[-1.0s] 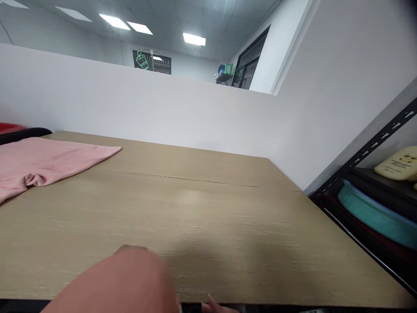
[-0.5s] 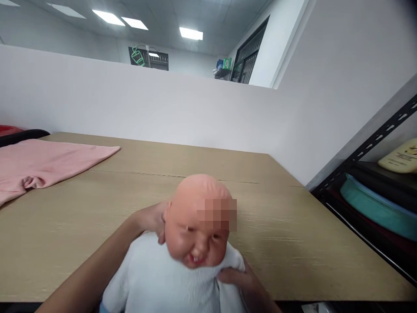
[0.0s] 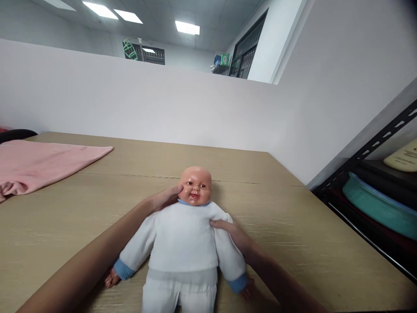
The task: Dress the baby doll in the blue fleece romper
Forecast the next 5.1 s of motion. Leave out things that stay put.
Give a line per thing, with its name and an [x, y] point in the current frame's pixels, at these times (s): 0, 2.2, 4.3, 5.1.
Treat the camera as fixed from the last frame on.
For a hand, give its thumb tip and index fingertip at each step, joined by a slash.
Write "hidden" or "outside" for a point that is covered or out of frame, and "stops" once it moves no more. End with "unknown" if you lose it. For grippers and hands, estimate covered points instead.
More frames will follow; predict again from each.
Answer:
baby doll in white outfit: [185, 252] [193, 197] stops
blue fleece romper: hidden hidden outside [209, 275]
left hand: [181, 187]/[197, 194] [190, 161]/[186, 164] unknown
right hand: [209, 218]/[204, 216] [223, 195]/[229, 189] outside [219, 203]/[220, 210]

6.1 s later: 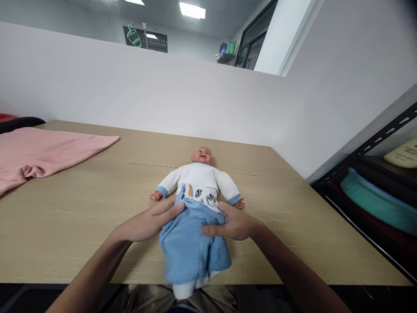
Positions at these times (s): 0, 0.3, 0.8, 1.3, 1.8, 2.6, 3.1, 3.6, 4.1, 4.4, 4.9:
blue fleece romper: [194, 237] [194, 241] [197, 249] [191, 260] [183, 269] [190, 253] [194, 239] [198, 222] [200, 229] [200, 228] [202, 233]
left hand: [184, 210]/[191, 204] [182, 224]/[190, 221] [184, 242]/[191, 239] [173, 251]/[170, 242] [166, 270]/[166, 272] [176, 252]/[183, 222] [182, 236]/[184, 216] [180, 226]/[185, 221] [172, 212]/[174, 213] [194, 207]/[194, 187] [207, 219]/[212, 201]
right hand: [201, 234]/[197, 221] [199, 225]/[192, 214] [208, 262]/[188, 237] [195, 253]/[191, 242] [188, 266]/[196, 270] [200, 256]/[189, 219] [202, 242]/[192, 217] [200, 228]/[197, 219] [224, 214]/[225, 213] [216, 222]/[217, 207] [216, 222]/[211, 206]

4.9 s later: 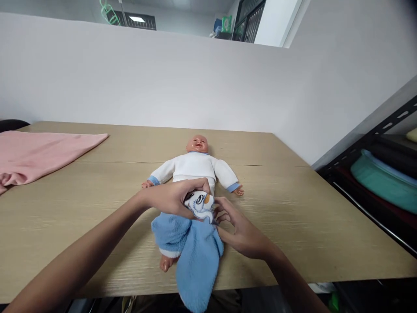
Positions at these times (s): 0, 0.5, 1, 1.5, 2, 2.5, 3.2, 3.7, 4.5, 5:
blue fleece romper: [194, 239] [194, 234] [195, 234] [198, 238] [196, 242] [193, 249] [199, 230] [206, 245] [208, 238] [202, 229]
left hand: [200, 223]/[205, 201] [197, 228]/[207, 201] [207, 219]/[209, 195] [206, 221]/[214, 208] [197, 230]/[207, 223] [184, 250]/[196, 241] [199, 233]/[210, 222] [198, 236]/[209, 227] [204, 240]/[209, 222] [200, 232]/[212, 216]
right hand: [211, 224]/[205, 205] [220, 219]/[222, 215] [219, 208]/[222, 207] [220, 222]/[218, 219] [210, 268]/[209, 257] [204, 268]/[202, 254] [221, 235]/[219, 223] [220, 259]/[223, 232] [226, 239]/[225, 228] [218, 244]/[228, 225]

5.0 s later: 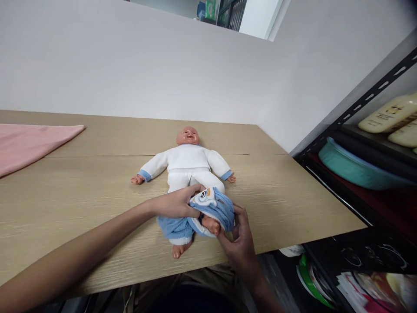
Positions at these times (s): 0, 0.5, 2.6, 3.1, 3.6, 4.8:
blue fleece romper: [201, 214] [201, 212] [192, 174] [193, 177] stops
left hand: [200, 216]/[210, 201] [212, 217]/[201, 197] [169, 165]/[173, 162] [169, 163]/[175, 162] [167, 156]/[175, 156] [166, 154]/[167, 161]
right hand: [216, 225]/[224, 208] [222, 212]/[218, 196] unknown

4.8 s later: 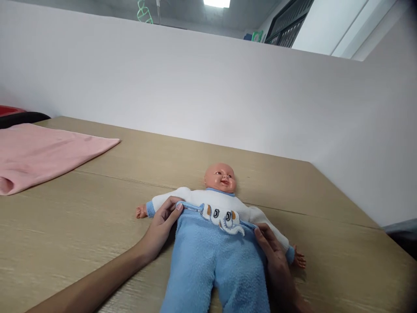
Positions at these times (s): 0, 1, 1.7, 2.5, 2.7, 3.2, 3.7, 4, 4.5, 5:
baby doll in white outfit: [218, 235] [216, 238] [211, 244] [212, 244] [212, 245] [210, 246] [210, 245] [212, 247] [214, 254] [212, 249]
blue fleece romper: [217, 259] [212, 260] [209, 270] [208, 268] [210, 268] [212, 273] [214, 276] [218, 278] [220, 284] [216, 277]
left hand: [184, 205]/[184, 211] [184, 220]/[186, 220] [166, 221]/[168, 219] [178, 195]/[179, 196] [178, 192]/[176, 192] [189, 193]/[189, 195] [193, 196]/[192, 199] [196, 192]/[195, 195] [197, 201]/[198, 200] [175, 216]/[187, 201]
right hand: [255, 231]/[251, 235] [173, 205]/[160, 202] [187, 203]/[176, 203] [195, 200]/[193, 198] [192, 199]/[192, 198] [201, 198]/[197, 197] [204, 198]/[203, 197] [203, 201]/[207, 204] [213, 208]/[215, 212] [237, 218]/[235, 214]

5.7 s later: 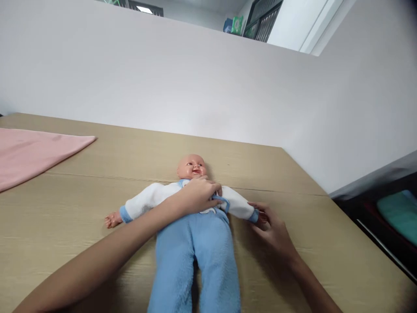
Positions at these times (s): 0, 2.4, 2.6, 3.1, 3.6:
left hand: [221, 205]/[220, 197] [209, 190]/[217, 189] [209, 191]/[215, 191] [227, 207]/[227, 200] [227, 203]/[226, 199]
right hand: [248, 221]/[248, 206] [243, 212]/[232, 199] [241, 208]/[230, 197] [236, 205]/[231, 197] [239, 206]/[235, 200]

